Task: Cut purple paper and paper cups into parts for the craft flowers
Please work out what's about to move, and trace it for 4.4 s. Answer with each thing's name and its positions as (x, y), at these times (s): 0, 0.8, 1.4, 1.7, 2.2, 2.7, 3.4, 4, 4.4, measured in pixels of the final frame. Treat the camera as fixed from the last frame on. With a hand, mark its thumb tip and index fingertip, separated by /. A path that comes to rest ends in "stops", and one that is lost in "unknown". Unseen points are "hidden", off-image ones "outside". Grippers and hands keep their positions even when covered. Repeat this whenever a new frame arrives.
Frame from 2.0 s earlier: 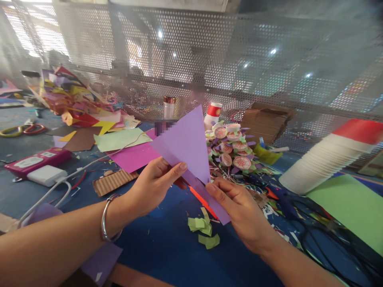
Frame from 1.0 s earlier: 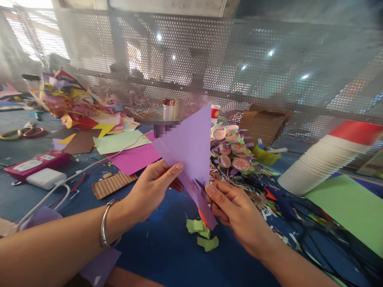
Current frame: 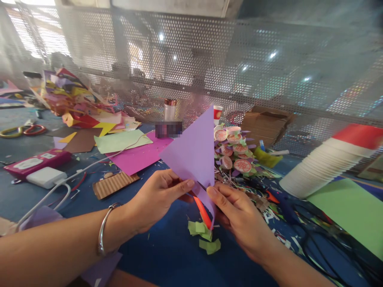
large purple paper sheet: (194, 155) (193, 159) (195, 157) (197, 157) (199, 158) stops
left hand: (199, 182)/(202, 186) (201, 185)/(198, 190) (195, 175)/(193, 183) (197, 176)/(196, 186) (197, 177)/(196, 187) (197, 177)/(196, 188) (196, 178)/(195, 187) (200, 180)/(196, 190) (202, 182)/(197, 191)

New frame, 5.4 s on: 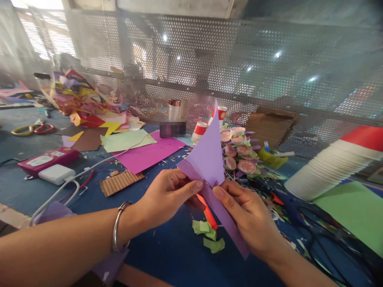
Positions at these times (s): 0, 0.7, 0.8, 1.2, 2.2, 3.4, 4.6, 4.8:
large purple paper sheet: (207, 159) (209, 163) (209, 163) (209, 163) (204, 167) (203, 166) (191, 159) (188, 158)
small dark thread snips: (213, 187) (215, 187) (215, 187) (215, 188) (216, 192) (217, 190) (220, 189) (228, 191)
left hand: (206, 183)/(205, 193) (208, 187)/(209, 205) (207, 186)/(209, 202) (207, 188)/(207, 203) (209, 191)/(212, 209) (209, 186)/(210, 207) (191, 163)/(192, 168) (179, 158)/(181, 165)
right hand: (214, 188)/(218, 208) (215, 188)/(223, 209) (215, 189)/(223, 210) (216, 191)/(220, 210) (213, 195)/(219, 212) (216, 193)/(219, 207) (217, 194)/(219, 201) (223, 189)/(225, 191)

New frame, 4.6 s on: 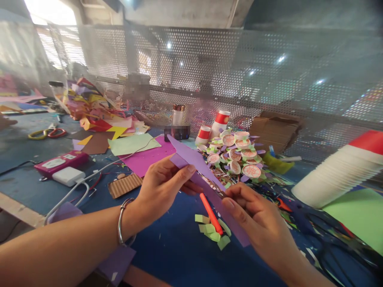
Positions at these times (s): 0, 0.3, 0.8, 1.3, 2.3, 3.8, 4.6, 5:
large purple paper sheet: (196, 163) (193, 163) (186, 151) (179, 138) (182, 177) (182, 177) (184, 172) (179, 172)
wide purple paper offcut: (108, 257) (108, 257) (108, 257) (108, 257) (102, 250) (166, 170) stops
small dark thread snips: (225, 194) (234, 196) (232, 191) (247, 196) (242, 204) (235, 209) (244, 217) (244, 217)
left hand: (197, 167)/(198, 172) (186, 162)/(187, 169) unknown
right hand: (222, 198)/(224, 206) (228, 193)/(230, 196) (223, 190)/(229, 193) (230, 194)/(234, 197) (224, 203)/(233, 204) (228, 208)/(237, 212) (216, 207)/(214, 193) (199, 212)/(193, 201)

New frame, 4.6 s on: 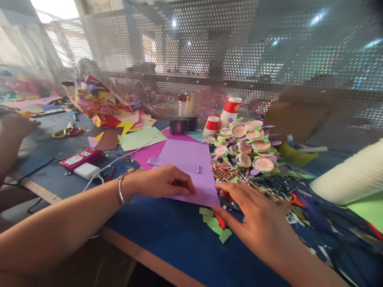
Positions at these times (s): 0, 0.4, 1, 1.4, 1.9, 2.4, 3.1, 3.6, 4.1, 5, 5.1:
large purple paper sheet: (187, 169) (182, 169) (185, 167) (183, 167) (181, 167) stops
narrow purple paper strip: hidden hidden (172, 205) (222, 206) (163, 208) (191, 200) (204, 172) (205, 171) (208, 180) (206, 189) (209, 187)
left hand: (189, 193)/(194, 196) (193, 195)/(200, 191) (198, 180)/(199, 180) (198, 177)/(199, 179) (197, 176)/(197, 180) (199, 177)/(201, 188) (200, 171)/(197, 186) (203, 190)/(201, 190) (200, 194)/(202, 197) (195, 208)/(195, 207) (196, 201)/(195, 203)
right hand: (220, 203)/(217, 189) (201, 207)/(196, 197) (183, 210)/(180, 214) (180, 207)/(176, 209) (177, 213)/(176, 222) (183, 215)/(175, 207) (204, 182)/(206, 183) (205, 179)/(209, 174) (212, 172)/(213, 169) (211, 176)/(209, 183) (217, 173)/(214, 181)

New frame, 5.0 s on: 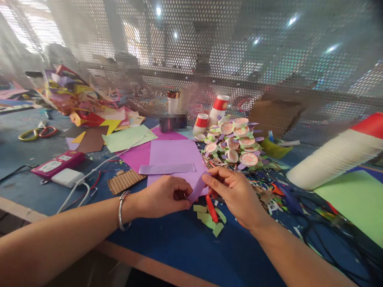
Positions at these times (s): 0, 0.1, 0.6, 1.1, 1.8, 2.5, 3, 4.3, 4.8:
large purple paper sheet: (174, 166) (174, 166) (173, 168) (151, 162) stops
narrow purple paper strip: (199, 187) (202, 185) (213, 224) (208, 204) (184, 167) (207, 177) (217, 185) (212, 198) (223, 206)
small dark thread snips: hidden hidden hidden hidden (229, 198) (239, 192) (234, 185) (229, 192) (232, 189)
left hand: (189, 207)/(189, 206) (190, 200)/(190, 202) (196, 217)/(203, 223) (191, 206)/(197, 209) (192, 174)/(189, 178) (205, 195)/(212, 189) (224, 192)/(221, 201) (226, 185)/(227, 196) (234, 195)/(243, 208)
right hand: (203, 175)/(202, 181) (209, 171)/(207, 178) (208, 176)/(206, 174) (204, 165)/(198, 165) (231, 202)/(235, 208) (240, 187)/(241, 191) (231, 179)/(228, 173) (230, 189)/(225, 186) (230, 191)/(227, 191)

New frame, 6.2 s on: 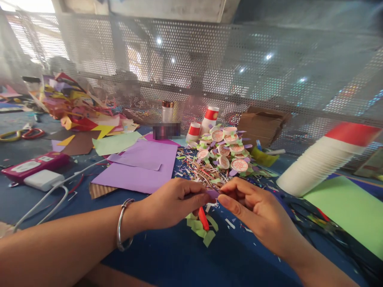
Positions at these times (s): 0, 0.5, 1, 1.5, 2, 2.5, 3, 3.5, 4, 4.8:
narrow purple paper strip: (209, 196) (209, 197) (208, 197) (205, 192) (202, 199) (200, 216) (190, 178) (191, 176) (192, 177) (196, 182)
small dark thread snips: (223, 192) (222, 194) (222, 196) (223, 191) (226, 188) (226, 186) (223, 201) (218, 210) (219, 211) (214, 216)
left hand: (211, 197)/(208, 211) (209, 200)/(189, 211) (205, 200)/(194, 213) (213, 189)/(207, 210) (215, 192)/(214, 215) (222, 207)/(221, 229) (197, 171)/(198, 177) (196, 170)/(196, 175) (198, 172)/(200, 177) (201, 176)/(200, 185)
right hand: (217, 196)/(221, 203) (217, 200)/(221, 207) (216, 201)/(219, 207) (220, 192)/(220, 194) (223, 188)/(224, 191) (215, 194)/(221, 186) (210, 206)/(212, 197) (201, 217)/(203, 210) (203, 218)/(204, 210) (201, 222)/(202, 227)

